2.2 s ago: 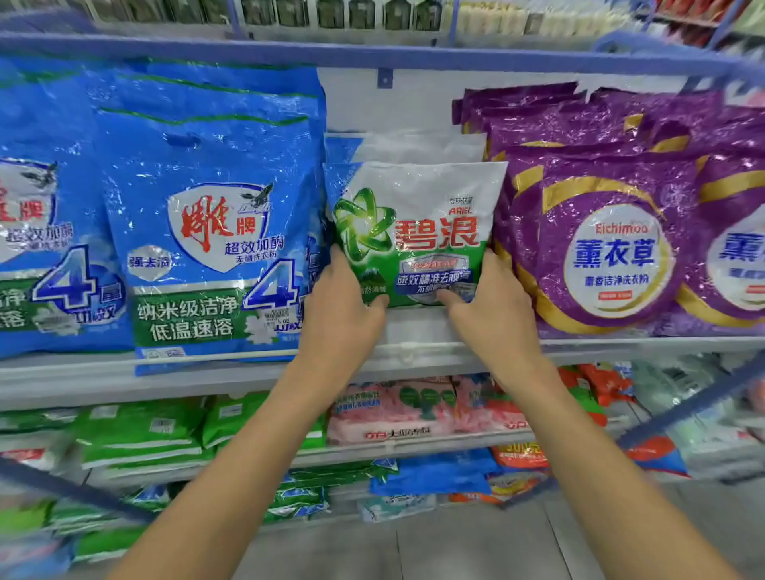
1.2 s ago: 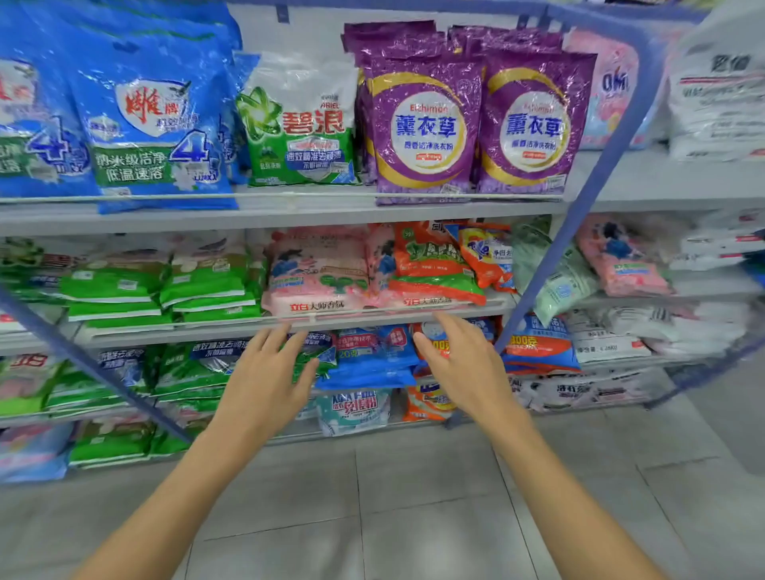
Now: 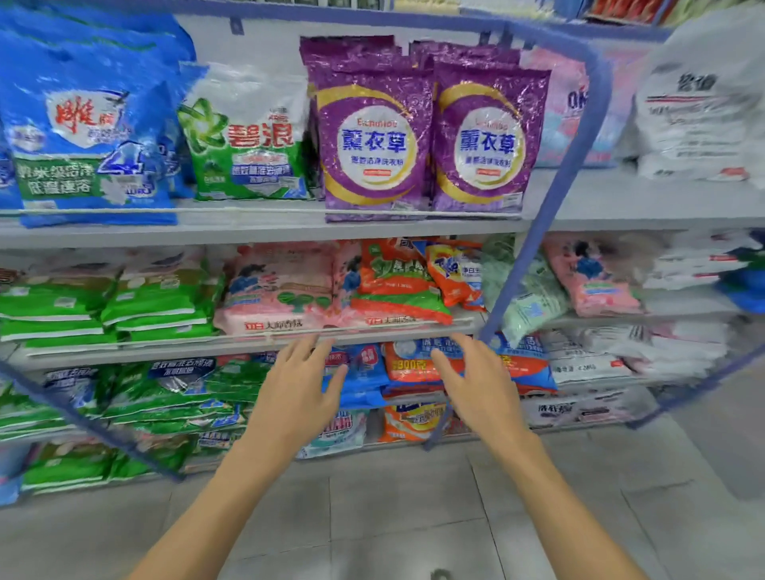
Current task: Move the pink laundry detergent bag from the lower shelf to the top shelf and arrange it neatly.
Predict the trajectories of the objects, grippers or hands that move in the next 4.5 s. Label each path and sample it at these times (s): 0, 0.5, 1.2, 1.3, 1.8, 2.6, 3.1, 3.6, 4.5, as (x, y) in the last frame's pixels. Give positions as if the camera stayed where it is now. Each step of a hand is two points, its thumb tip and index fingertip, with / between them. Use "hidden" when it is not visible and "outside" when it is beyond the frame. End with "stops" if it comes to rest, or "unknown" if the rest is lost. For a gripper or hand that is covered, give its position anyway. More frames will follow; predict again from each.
small orange Tide detergent bag: (455, 273) (455, 273) (457, 273) (452, 275) (416, 295) (219, 352) outside outside outside
left hand: (341, 368)/(326, 338) (449, 301)/(426, 288) (458, 280)/(448, 272) (456, 282)/(447, 269) (429, 308)/(416, 288) (102, 355)/(175, 341) outside unknown
right hand: (436, 348)/(451, 331) (479, 315)/(484, 304) (470, 274)/(475, 281) (464, 271)/(465, 283) (436, 296)/(414, 302) (249, 256)/(233, 265) outside outside outside

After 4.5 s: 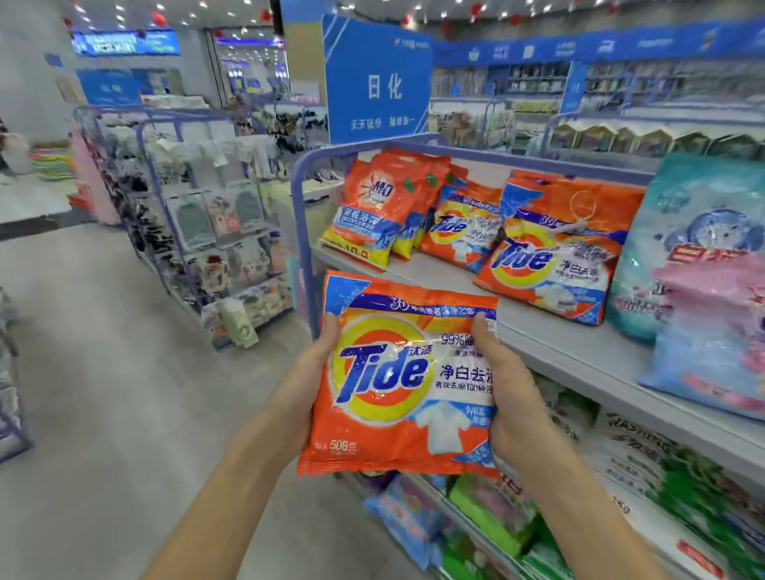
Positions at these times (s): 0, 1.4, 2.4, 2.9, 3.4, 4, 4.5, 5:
small orange Tide detergent bag: (404, 375) (452, 237) stops
pink and blue OMO detergent bag: (715, 335) (715, 335) (715, 335) (715, 335) (715, 335) (715, 335) (715, 335) (758, 338)
left hand: (331, 315)/(373, 326) (430, 195)/(427, 198) (420, 243)/(435, 207) (414, 256)/(434, 227) (427, 259)/(428, 241) (432, 314)/(437, 302) (633, 339)/(618, 310) outside/(676, 347)
right hand: (469, 316)/(438, 332) (489, 204)/(490, 213) (463, 270)/(481, 246) (460, 266)/(483, 248) (459, 276)/(476, 257) (506, 345)/(542, 340) (754, 387)/outside outside

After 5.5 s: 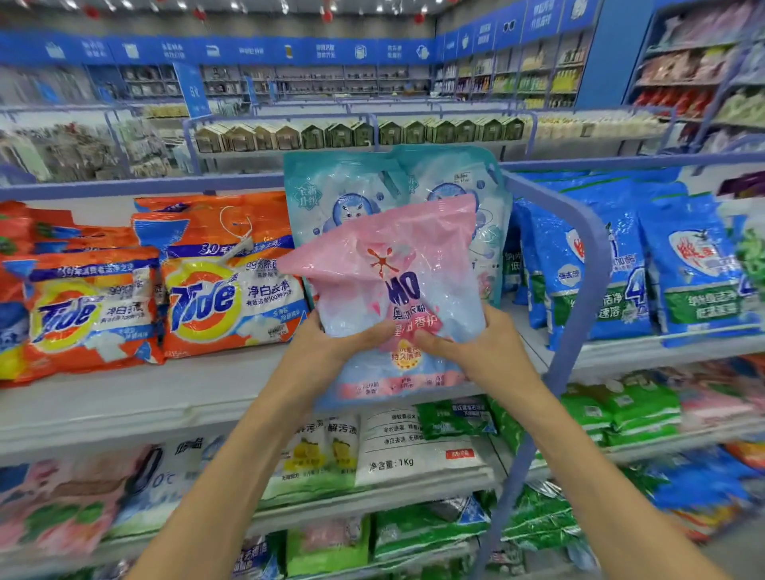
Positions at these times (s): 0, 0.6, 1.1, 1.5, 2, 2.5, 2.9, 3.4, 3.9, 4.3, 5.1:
pink and blue OMO detergent bag: (392, 301) (574, 432) outside outside outside outside outside outside outside outside outside
left hand: (395, 336)/(372, 310) (507, 397)/(532, 438) outside outside outside outside outside outside outside outside outside
right hand: (419, 340)/(431, 311) (707, 467)/(659, 454) outside outside outside outside outside outside outside outside outside

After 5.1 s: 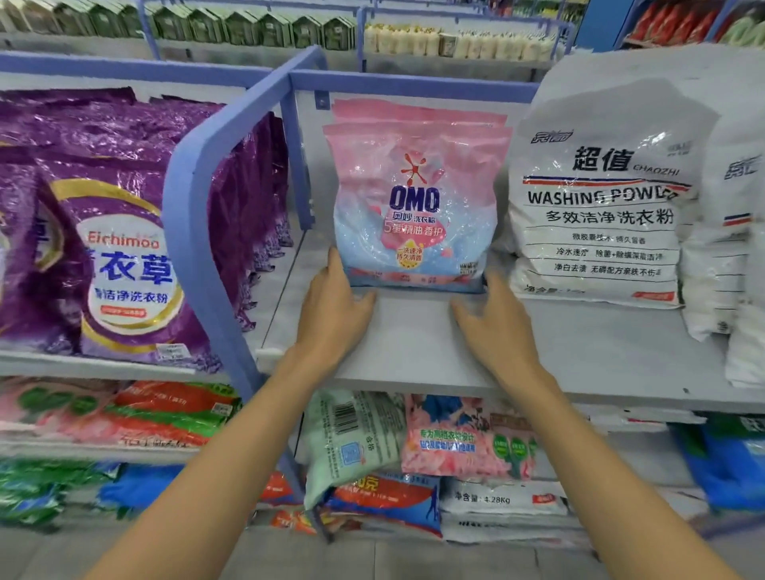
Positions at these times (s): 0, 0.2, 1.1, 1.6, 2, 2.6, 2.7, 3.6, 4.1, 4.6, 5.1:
red and green OMO detergent bag: (167, 410) (167, 410) (167, 410) (167, 410) (167, 410) (180, 386) (178, 389) (67, 539) outside hidden hidden
left hand: (372, 293)/(354, 253) (365, 327)/(345, 292) outside outside (45, 497)/(44, 464) (127, 397)/(132, 394) (126, 401)/(131, 402) (25, 531)/(34, 536) outside unknown
right hand: (457, 302)/(469, 277) (444, 327)/(465, 295) outside/(281, 557) outside/(174, 518) (150, 463)/(204, 428) (181, 400)/(210, 381) (185, 405)/(205, 384) (108, 533)/(148, 482) outside unknown

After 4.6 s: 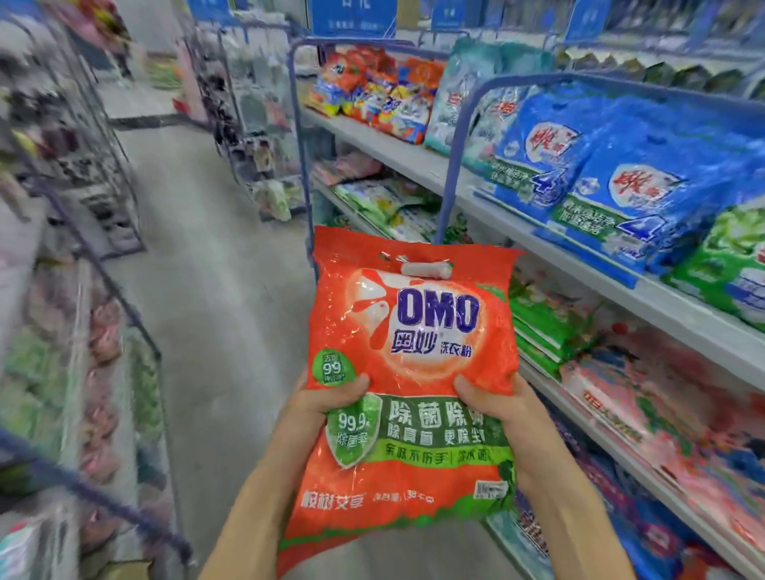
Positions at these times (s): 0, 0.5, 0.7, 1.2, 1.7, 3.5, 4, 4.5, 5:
red and green OMO detergent bag: (406, 389) (300, 254) (269, 222) (239, 171) (260, 155) (362, 178) (351, 169) stops
left hand: (381, 397)/(367, 376) (282, 258)/(281, 259) (255, 225)/(257, 228) (225, 172)/(232, 178) (251, 154)/(259, 163) (369, 174)/(372, 175) (344, 163)/(344, 156) (335, 160)/(323, 160) (331, 150)/(326, 152)
right hand: (451, 388)/(456, 356) (331, 238)/(339, 237) (297, 200)/(305, 211) (259, 166)/(269, 173) (277, 153)/(287, 159) (380, 174)/(384, 179) (349, 168)/(354, 164) (347, 168)/(364, 178) (354, 167)/(349, 169)

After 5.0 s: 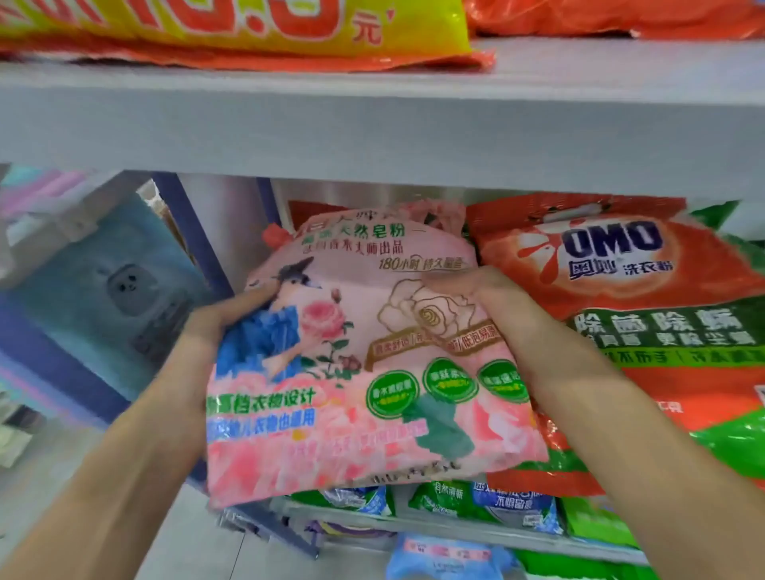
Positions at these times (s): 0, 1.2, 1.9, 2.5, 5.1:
pink floral Liby soap powder pouch: (371, 353) hidden hidden hidden outside

